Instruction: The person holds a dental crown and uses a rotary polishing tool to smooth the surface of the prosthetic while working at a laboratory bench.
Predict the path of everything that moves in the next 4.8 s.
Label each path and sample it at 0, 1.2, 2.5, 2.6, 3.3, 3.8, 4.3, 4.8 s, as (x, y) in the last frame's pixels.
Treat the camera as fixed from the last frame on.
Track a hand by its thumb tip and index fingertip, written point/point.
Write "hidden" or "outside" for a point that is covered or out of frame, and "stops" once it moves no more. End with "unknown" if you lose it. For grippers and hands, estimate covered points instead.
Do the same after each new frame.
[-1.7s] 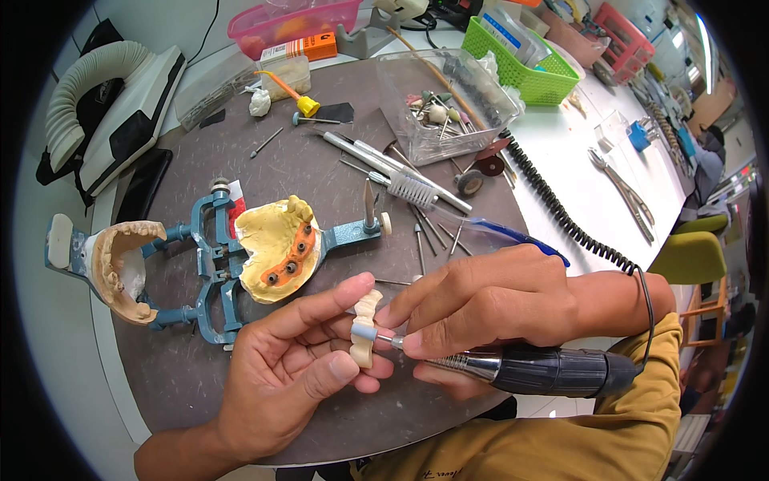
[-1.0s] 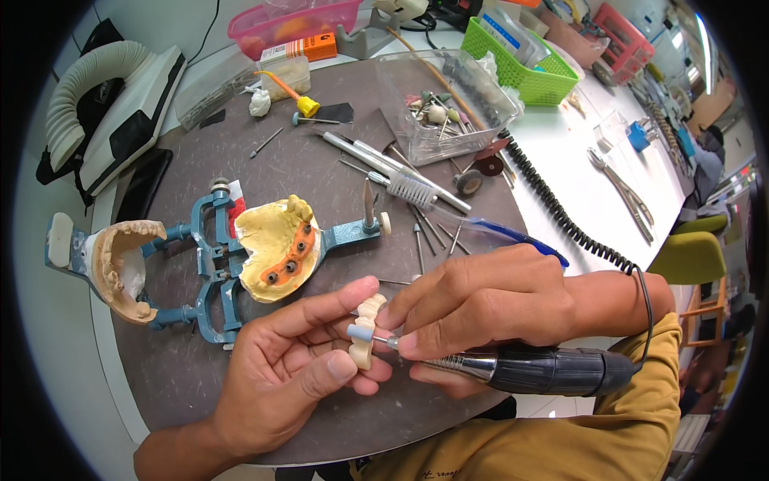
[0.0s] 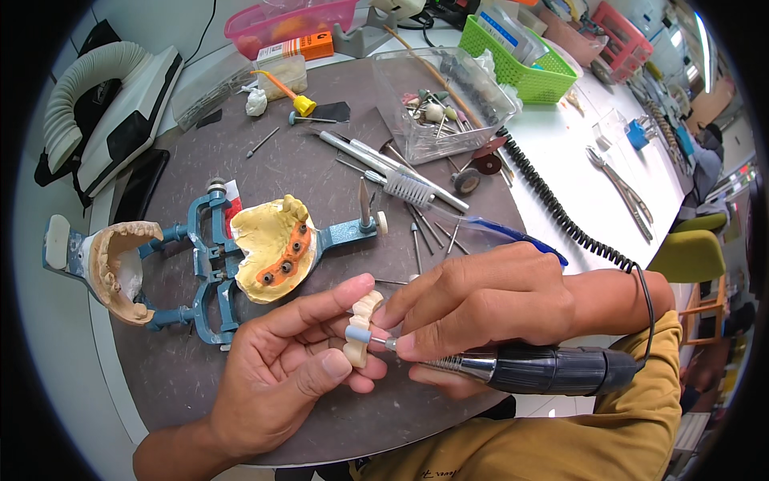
ivory dental crown bridge: (358, 328) (353, 325) (361, 345) stops
black and silver rotary polishing handpiece: (506, 368) (513, 366) (506, 351) (507, 353) (511, 372) (509, 373) stops
left hand: (343, 358)/(356, 278) (349, 358)/(342, 268) (360, 368)/(336, 310) (362, 367)/(337, 298) (347, 364)/(333, 295) stops
right hand: (409, 363)/(408, 343) (416, 365)/(420, 341) (407, 359)/(381, 334) (417, 365)/(385, 341) (413, 364)/(434, 343) unknown

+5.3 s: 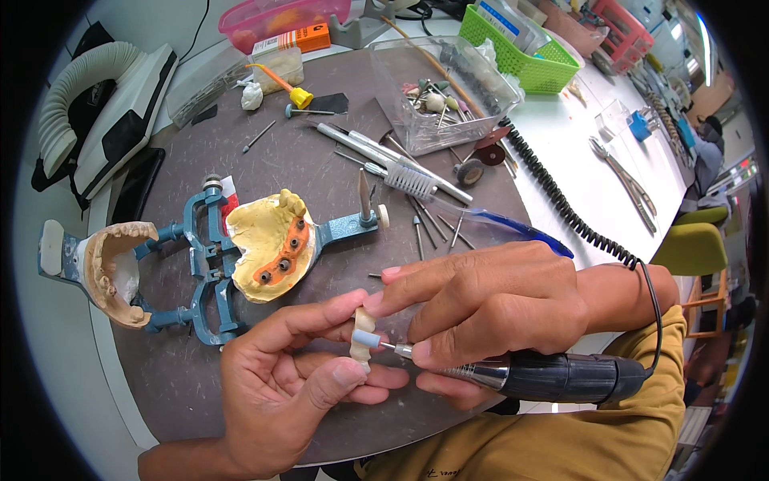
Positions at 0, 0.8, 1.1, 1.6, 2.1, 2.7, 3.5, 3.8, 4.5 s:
left hand: (351, 358)/(334, 292) (361, 367)/(332, 299) (361, 368)/(330, 299) (362, 369)/(331, 299) (355, 365)/(336, 295) (348, 360)/(338, 293) (349, 368)/(340, 299) stops
right hand: (413, 373)/(427, 349) (418, 381)/(429, 352) (424, 382)/(434, 356) (419, 389)/(429, 355) (417, 380)/(427, 356) (420, 375)/(431, 354) (420, 365)/(433, 345) stops

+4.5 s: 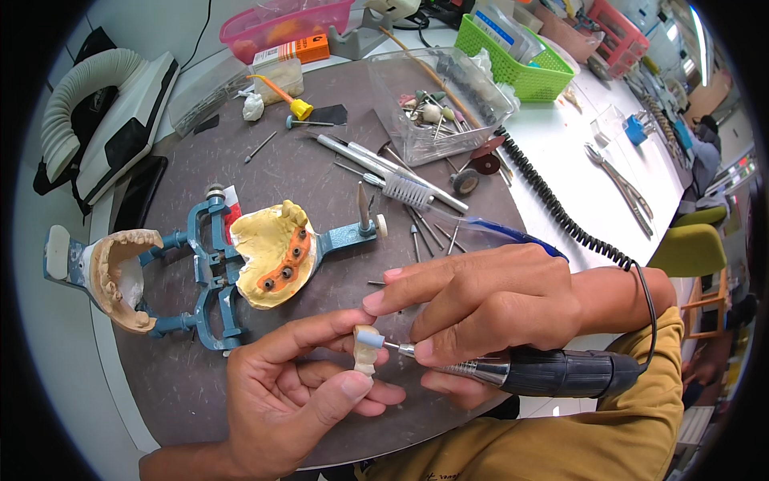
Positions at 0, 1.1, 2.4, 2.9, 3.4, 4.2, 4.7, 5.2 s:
left hand: (350, 374)/(343, 310) (346, 368)/(340, 301) (347, 366)/(341, 304) (348, 364)/(345, 301) (344, 359)/(349, 301) (342, 361)/(347, 299) (334, 350)/(344, 294) (342, 350)/(352, 297)

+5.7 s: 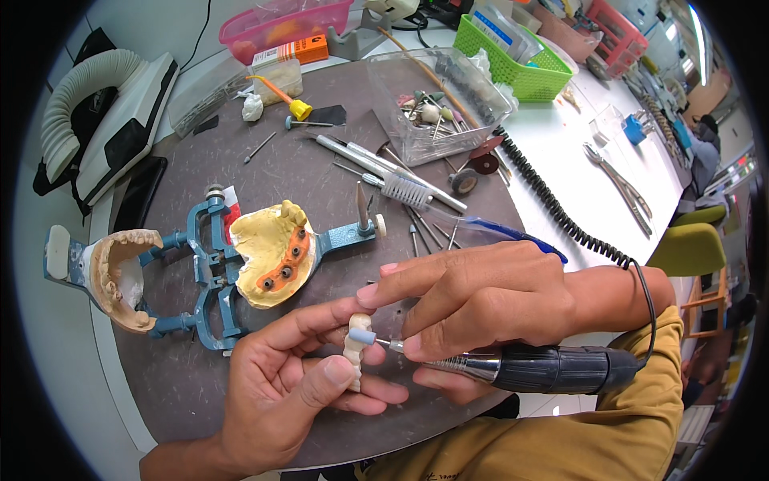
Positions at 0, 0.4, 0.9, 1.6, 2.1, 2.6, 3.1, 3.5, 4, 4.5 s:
left hand: (341, 360)/(345, 299) (345, 359)/(350, 299) (347, 365)/(343, 303) (348, 361)/(346, 313) (347, 362)/(348, 314) (351, 360)/(357, 314) (356, 367)/(349, 316) (356, 367)/(346, 314) (355, 373)/(349, 320) (354, 369)/(340, 314)
right hand: (413, 362)/(416, 339) (413, 364)/(415, 341) (415, 358)/(416, 330) (412, 374)/(413, 348) (412, 379)/(411, 344) (410, 373)/(409, 346) (415, 369)/(422, 351) (415, 376)/(418, 355) (416, 374)/(420, 361) (419, 377)/(422, 360)

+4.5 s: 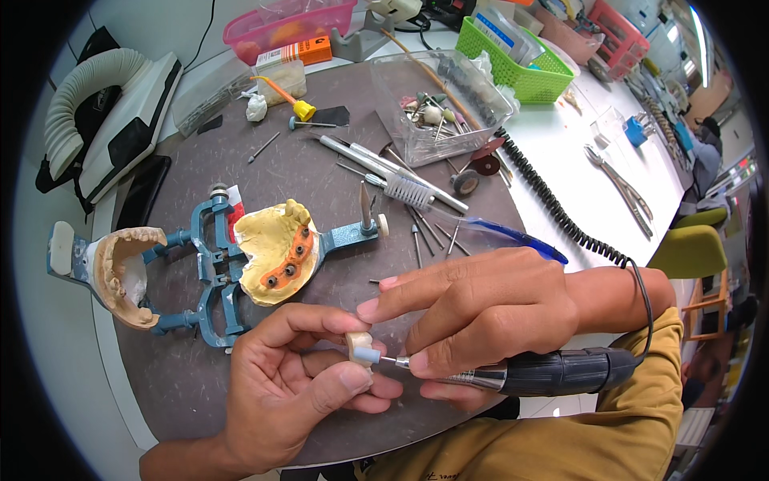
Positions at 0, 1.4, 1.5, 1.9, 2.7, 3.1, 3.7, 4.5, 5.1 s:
black and silver rotary polishing handpiece: (509, 374) (507, 362) (506, 370) (510, 368) (518, 362) (505, 376) (497, 381) (497, 388) (498, 373)
left hand: (356, 366)/(342, 312) (345, 363)/(343, 313) (344, 362)/(342, 313) (344, 360)/(341, 311) (349, 356)/(337, 308) (357, 367)/(329, 330) (365, 373)/(342, 339) stops
right hand: (420, 375)/(423, 357) (417, 370)/(421, 349) (417, 373)/(421, 355) (416, 369)/(422, 350) (419, 364)/(428, 339) (409, 364)/(420, 349) (409, 381)/(406, 366) (413, 379)/(404, 365) (407, 375)/(409, 355)

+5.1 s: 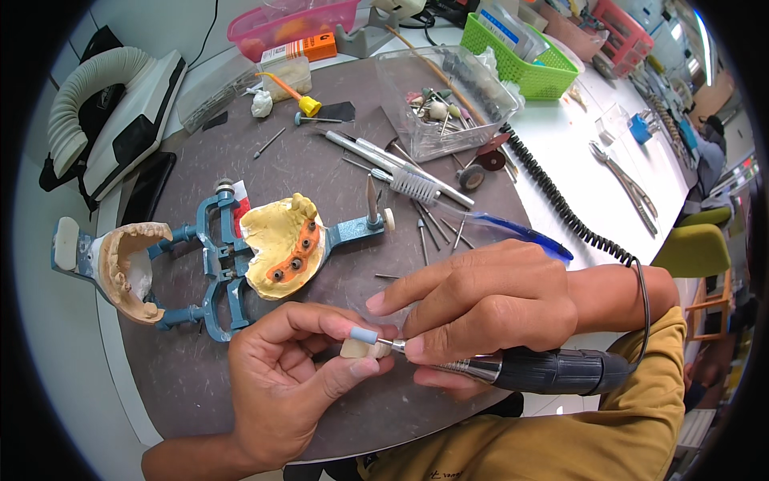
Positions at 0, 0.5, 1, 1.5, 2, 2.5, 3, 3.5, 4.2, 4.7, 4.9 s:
left hand: (371, 366)/(353, 331) (368, 361)/(355, 325) (368, 364)/(354, 323) (370, 363)/(353, 324) (360, 349)/(347, 312) (340, 340)/(342, 297) (358, 344)/(342, 287) (363, 354)/(334, 313) (364, 354)/(333, 313) (361, 349)/(334, 308) (359, 354)/(344, 315)
right hand: (413, 369)/(417, 349) (412, 370)/(414, 349) (416, 368)/(417, 355) (417, 362)/(420, 343) (415, 358)/(421, 341) (415, 357)/(430, 335) (418, 344)/(426, 328) (420, 370)/(428, 344) (418, 373)/(422, 348) (416, 364)/(420, 341) (415, 364)/(416, 346)

